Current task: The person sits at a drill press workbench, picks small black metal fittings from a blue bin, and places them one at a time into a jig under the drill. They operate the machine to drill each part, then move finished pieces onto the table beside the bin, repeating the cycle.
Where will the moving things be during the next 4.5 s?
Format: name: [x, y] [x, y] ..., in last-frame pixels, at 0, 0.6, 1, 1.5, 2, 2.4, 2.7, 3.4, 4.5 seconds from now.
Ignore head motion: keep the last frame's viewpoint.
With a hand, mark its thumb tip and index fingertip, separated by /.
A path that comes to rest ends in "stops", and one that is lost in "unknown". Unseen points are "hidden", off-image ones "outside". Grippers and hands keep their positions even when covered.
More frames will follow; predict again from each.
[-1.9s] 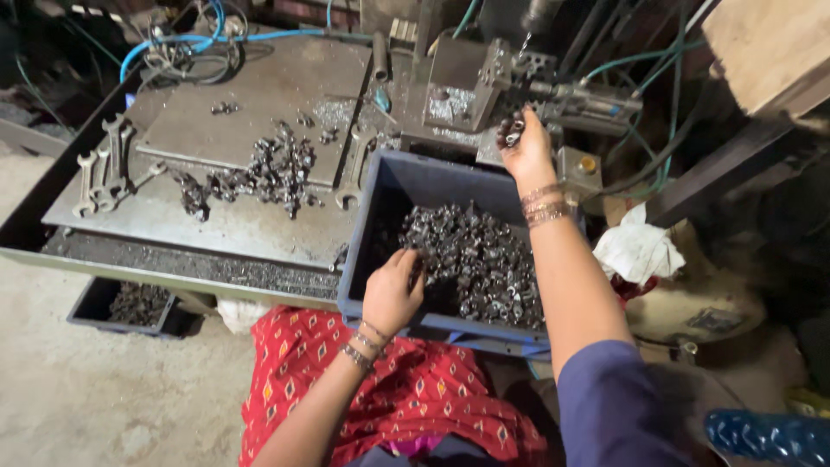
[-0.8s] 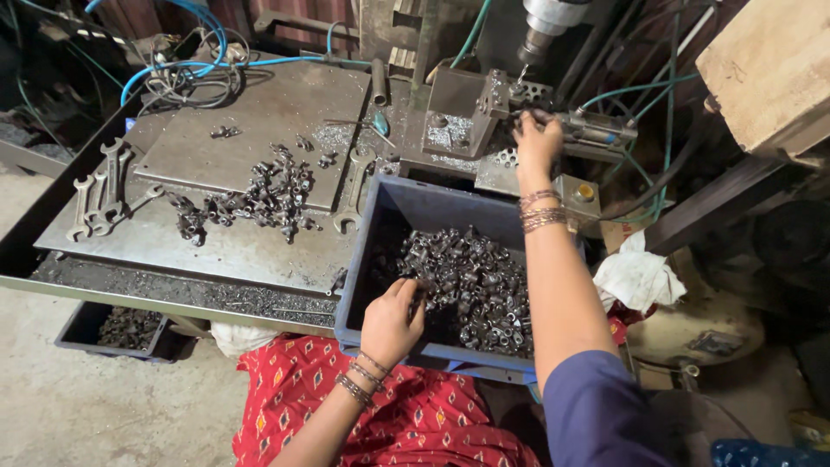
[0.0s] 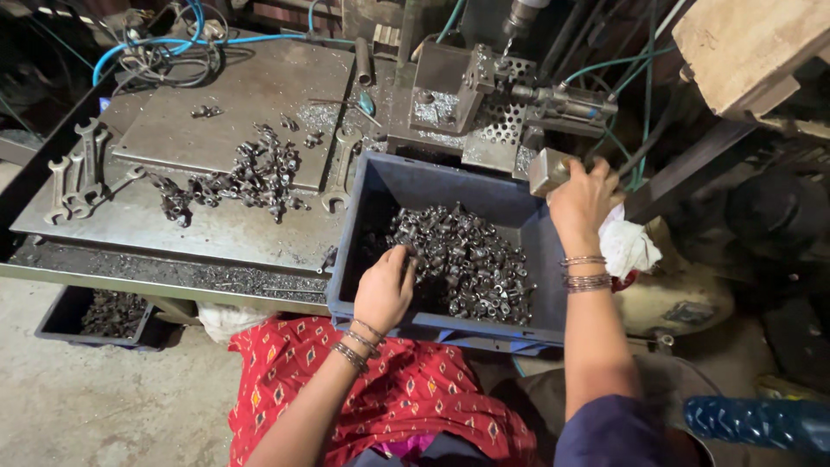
handful of black metal fittings: [407, 258] [410, 263] [409, 264] [407, 260] [394, 267] [291, 279] [297, 274] [315, 258] [395, 269]
left hand: [414, 262]/[408, 255] [424, 269]/[402, 245] [422, 287]/[399, 226] [416, 268]/[406, 237] [397, 262]/[391, 243] [304, 278]/[291, 271] [329, 271]/[329, 249] [337, 264]/[326, 235] [401, 272]/[386, 267]
right hand: [558, 189]/[568, 163] [500, 220]/[499, 198] [413, 268]/[409, 270] [429, 259]/[417, 257] [416, 273]/[423, 261] [407, 281]/[414, 268] stops

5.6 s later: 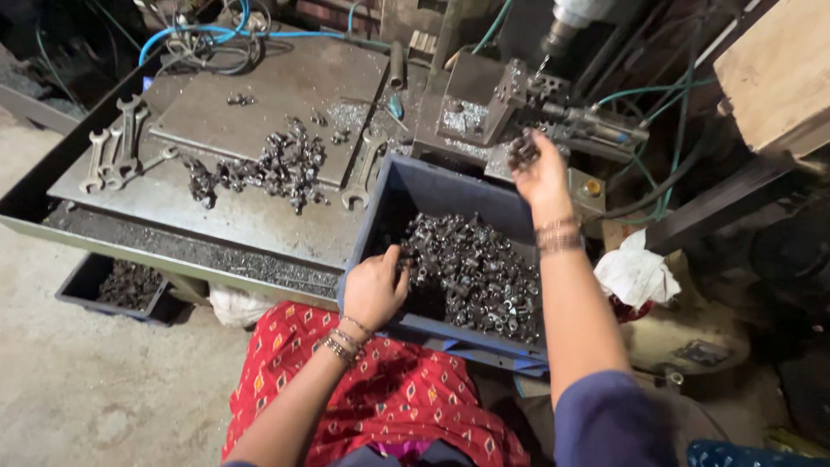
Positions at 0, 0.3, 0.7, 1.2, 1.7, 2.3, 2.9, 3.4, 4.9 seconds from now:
small black metal fitting: [524, 149] [525, 122] [534, 118] [546, 112] [536, 106] stops
handful of black metal fittings: [403, 262] [403, 262] [407, 263] [405, 262] [403, 260] [399, 254] [411, 264] [419, 277] hidden
cluster of black metal fittings: [201, 183] [201, 183] [201, 183] [201, 183] [201, 183] [201, 183] [201, 183] [201, 183] [244, 184]
left hand: [407, 267]/[396, 261] [406, 269]/[395, 262] [410, 270]/[399, 265] [409, 267]/[398, 261] [406, 265]/[396, 251] [403, 264]/[391, 243] [423, 271]/[412, 237] [434, 297]/[422, 232] [252, 186]/[230, 176]
right hand: [537, 125]/[527, 127] [539, 91]/[528, 98] [522, 150]/[523, 159] [546, 102]/[554, 102] [551, 130]/[564, 112] [603, 204]/[595, 189] [545, 219]/[549, 195] [436, 277]/[437, 270] [447, 289]/[451, 283]

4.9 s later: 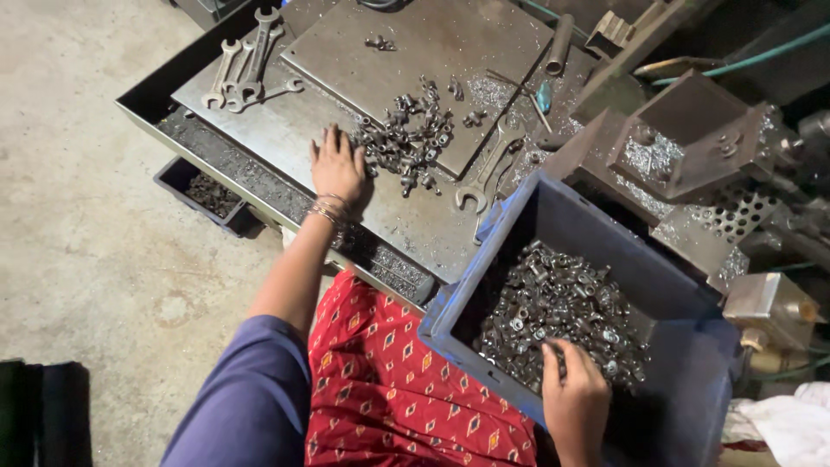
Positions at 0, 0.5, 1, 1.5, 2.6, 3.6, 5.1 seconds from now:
small black metal fitting: [554, 350] [557, 352] [557, 354] [556, 354] [559, 353] [726, 188] [778, 182]
cluster of black metal fittings: [358, 145] [386, 167] [385, 193] [383, 192] [533, 361] [529, 336] [527, 343]
left hand: [363, 146]/[344, 127] [393, 174]/[373, 148] [396, 215]/[381, 186] [390, 188]/[390, 176] [512, 336]/[524, 318] [507, 332]/[516, 310] [507, 335]/[520, 309]
right hand: [548, 347]/[554, 341] [549, 340]/[553, 334] [547, 339]/[551, 335] [545, 340]/[548, 336] [546, 337]/[551, 333] [756, 143]/[738, 161] [793, 290]/[803, 267]

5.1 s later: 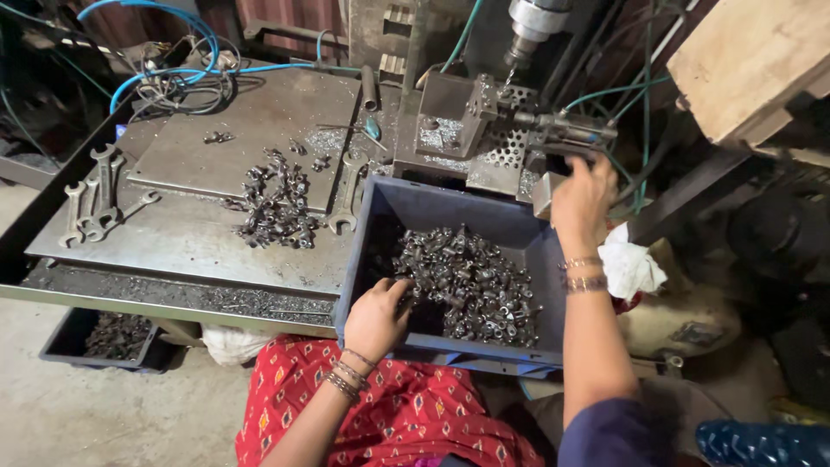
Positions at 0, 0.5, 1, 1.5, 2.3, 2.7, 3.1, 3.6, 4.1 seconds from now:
right hand: [572, 180]/[569, 163] [587, 205]/[570, 188] [418, 293]/[414, 273] [423, 291]/[418, 283] [426, 288]/[420, 294] stops

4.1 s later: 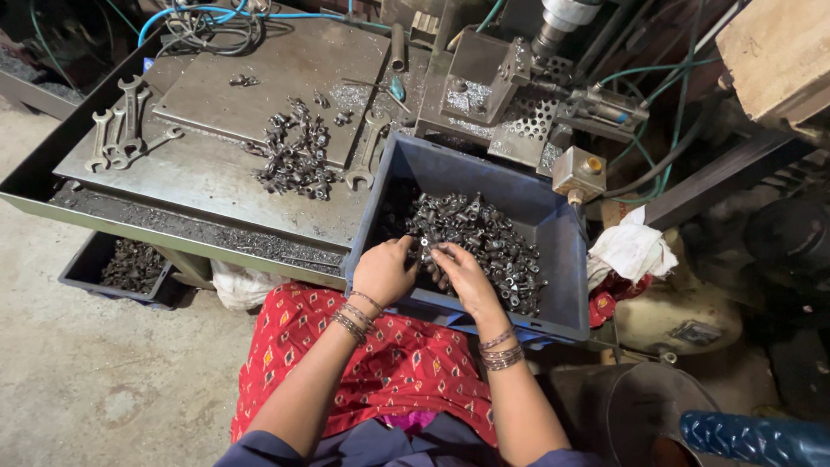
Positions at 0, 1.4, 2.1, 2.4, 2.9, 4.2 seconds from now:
small black metal fitting: [545, 86] [545, 86] [511, 147] [498, 171] hidden hidden
small black metal fitting: [436, 250] [443, 250] [535, 99] [540, 96] [548, 90] [545, 85]
left hand: [418, 261]/[409, 244] [419, 263]/[410, 243] [418, 257]/[410, 243] [420, 260]/[409, 249] [420, 262]/[409, 247] [418, 263]/[410, 227]
right hand: [435, 253]/[430, 254] [449, 241]/[442, 241] [549, 72]/[536, 90] [520, 136]/[525, 154] [545, 78]/[556, 80] [507, 216]/[511, 196]

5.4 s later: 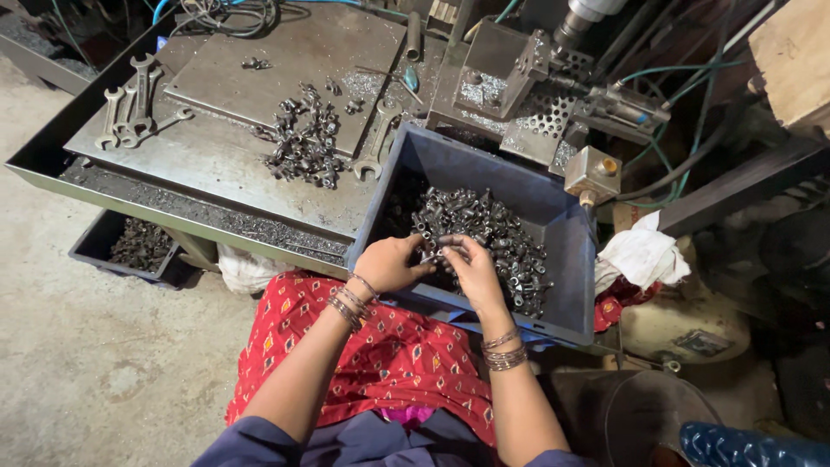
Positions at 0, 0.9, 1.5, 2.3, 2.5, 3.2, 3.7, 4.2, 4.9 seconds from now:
small black metal fitting: [446, 248] [454, 246] [444, 253] [438, 249] [437, 248] [436, 251] [533, 179] [558, 93] [573, 91]
right hand: [445, 251]/[441, 243] [450, 246]/[447, 246] [442, 251]/[438, 251] [440, 253]/[437, 252] [439, 254]/[437, 253] [440, 258]/[439, 253] [553, 155]/[543, 160] [572, 63]/[563, 77] [568, 82]/[574, 74]

